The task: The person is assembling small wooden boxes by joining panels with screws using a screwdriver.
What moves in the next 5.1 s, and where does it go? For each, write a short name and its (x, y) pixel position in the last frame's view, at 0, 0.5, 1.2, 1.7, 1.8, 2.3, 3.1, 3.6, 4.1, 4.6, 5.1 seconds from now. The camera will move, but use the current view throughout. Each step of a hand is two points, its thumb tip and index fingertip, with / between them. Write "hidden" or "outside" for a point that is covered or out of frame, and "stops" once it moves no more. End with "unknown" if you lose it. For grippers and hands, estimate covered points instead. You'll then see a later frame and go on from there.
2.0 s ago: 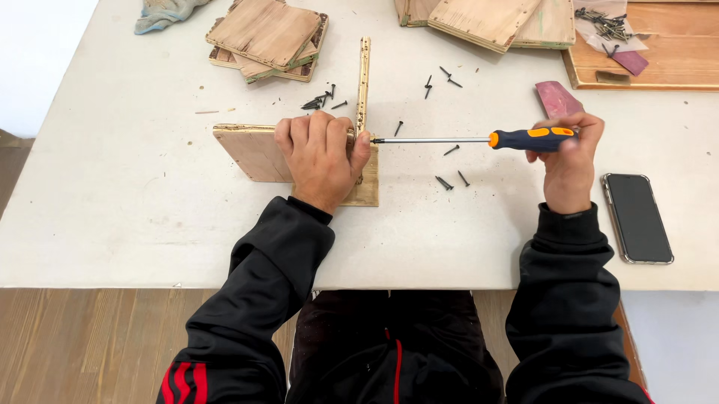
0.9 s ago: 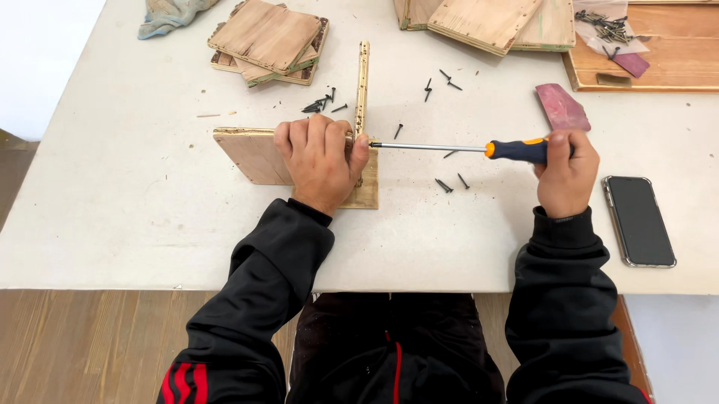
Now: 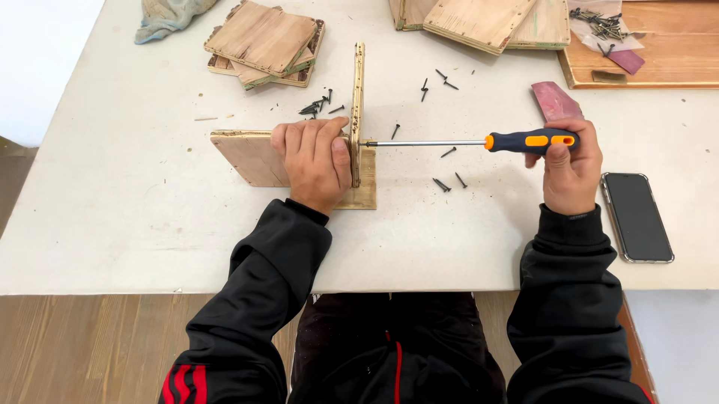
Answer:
right hand: (561, 145)/(551, 128) (553, 147)/(555, 126) (558, 139)/(545, 139) (557, 143)/(545, 129) (561, 129)/(537, 142) (557, 140)/(543, 133) (554, 132)/(541, 135) (556, 140)/(547, 139) (551, 143)/(548, 132) (543, 159)/(556, 131) (525, 157)/(526, 141)

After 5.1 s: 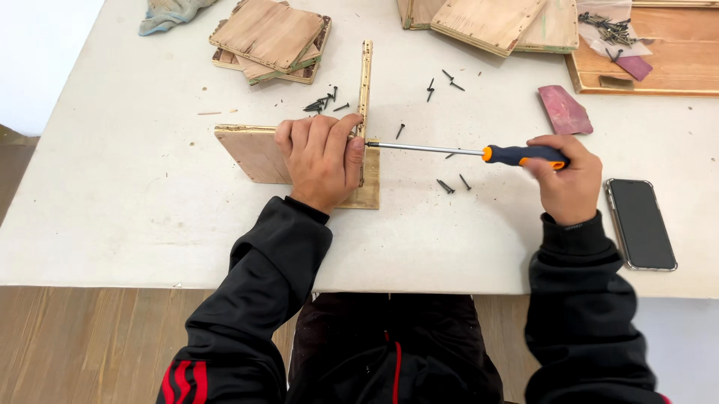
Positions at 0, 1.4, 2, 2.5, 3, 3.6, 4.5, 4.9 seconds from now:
screwdriver with navy and orange handle: (488, 154) (492, 167) (490, 166) (486, 173) (484, 192) (483, 194) (485, 194) (486, 183)
left hand: (356, 137)/(357, 116) (348, 140)/(356, 114) (350, 143)/(356, 117) (350, 142)/(357, 118) (351, 148)/(360, 125) (351, 148)/(362, 125) (352, 154)/(362, 129) (352, 147)/(363, 126)
right hand: (531, 160)/(532, 145) (492, 177)/(512, 152) (488, 179)/(515, 151) (492, 189)/(505, 167) (482, 207)/(497, 221) (487, 195)/(500, 221) (486, 209)/(505, 205) (489, 192)/(506, 192)

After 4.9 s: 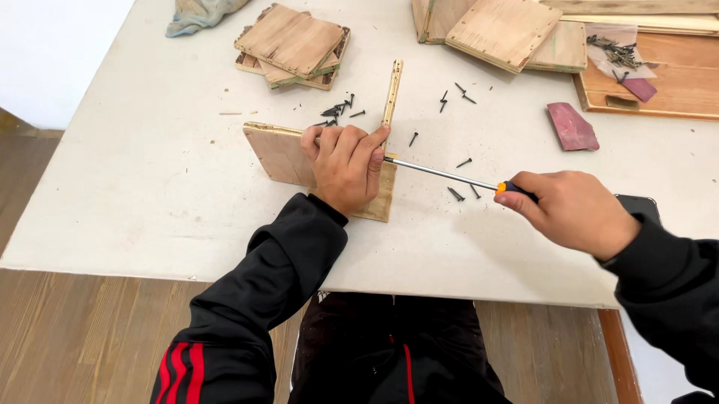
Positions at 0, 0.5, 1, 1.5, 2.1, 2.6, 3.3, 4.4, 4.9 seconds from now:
screwdriver with navy and orange handle: (501, 189) (506, 182) (500, 193) (515, 163) (493, 148) (496, 153) stops
black screw: (464, 163) (464, 163) (464, 163) (464, 163) (464, 163) (413, 175) (383, 175) stops
right hand: (503, 198)/(518, 199) (498, 193)/(537, 182) (500, 197)/(510, 215) (520, 169)/(525, 183) (474, 168)/(469, 157) (417, 179)/(413, 173) (390, 171)/(386, 173) (391, 179)/(390, 174) (391, 170)/(387, 180)

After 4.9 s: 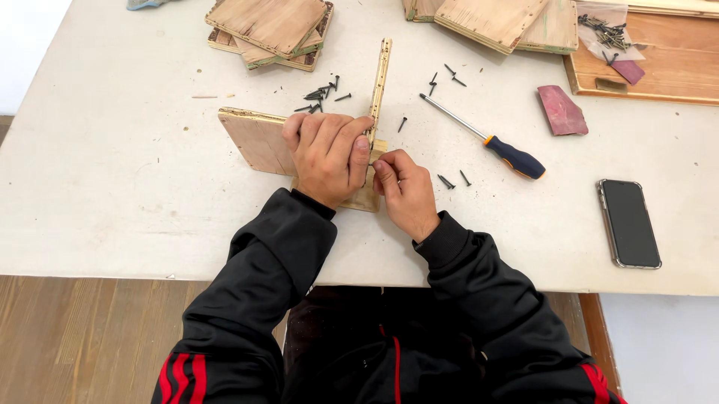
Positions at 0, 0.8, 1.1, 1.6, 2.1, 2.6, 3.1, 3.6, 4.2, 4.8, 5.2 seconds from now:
screwdriver with navy and orange handle: (489, 141) (489, 141) (489, 141) (489, 141) (489, 141) (489, 141) (489, 141) (489, 141) (497, 135) (477, 163) (473, 164)
left hand: (366, 139)/(371, 120) (370, 139)/(371, 115) (369, 139)/(373, 118) (369, 140)/(373, 118) (369, 140)/(373, 118) (369, 140)/(373, 118) (368, 139)/(374, 118) (375, 144)/(373, 116) (376, 138)/(367, 109) (368, 134)/(359, 104) (366, 133)/(359, 104)
right hand: (380, 159)/(375, 169) (376, 161)/(369, 176) (377, 163)/(372, 177) (377, 165)/(372, 177) (379, 163)/(374, 178) (377, 165)/(373, 179) (375, 161)/(368, 177) (446, 137)/(456, 141) (507, 151)/(514, 138) (489, 170)/(490, 153) (486, 171)/(486, 154)

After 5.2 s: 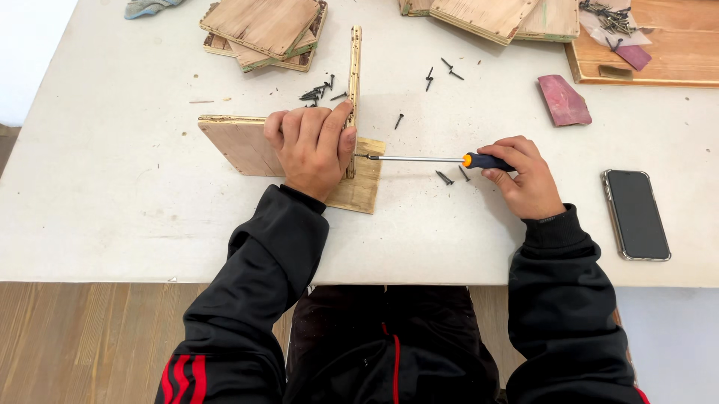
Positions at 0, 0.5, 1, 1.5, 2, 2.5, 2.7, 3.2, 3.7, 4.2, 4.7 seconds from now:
right hand: (483, 166)/(482, 149) (506, 176)/(499, 142) (529, 164)/(539, 155) (542, 149)/(526, 151) (544, 148)/(529, 148) (536, 155)/(531, 145) (544, 148)/(522, 153) (542, 151)/(526, 160) (539, 157)/(539, 151) (540, 160)/(541, 151) (541, 154)/(531, 151)

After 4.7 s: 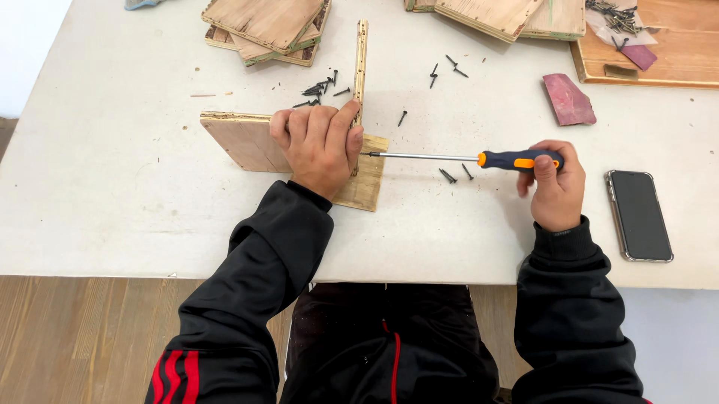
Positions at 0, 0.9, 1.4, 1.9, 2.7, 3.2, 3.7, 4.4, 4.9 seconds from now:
left hand: (364, 132)/(356, 105) (364, 133)/(354, 105) (365, 134)/(356, 106) (365, 132)/(357, 104) (364, 131)/(356, 104) (356, 127)/(357, 102) stops
right hand: (546, 154)/(535, 151) (549, 155)/(533, 146) (534, 157)/(548, 131) (539, 153)/(544, 137) (536, 146)/(533, 161) (509, 173)/(533, 153) (493, 176)/(523, 145) (494, 168)/(491, 161) (486, 169)/(496, 152)

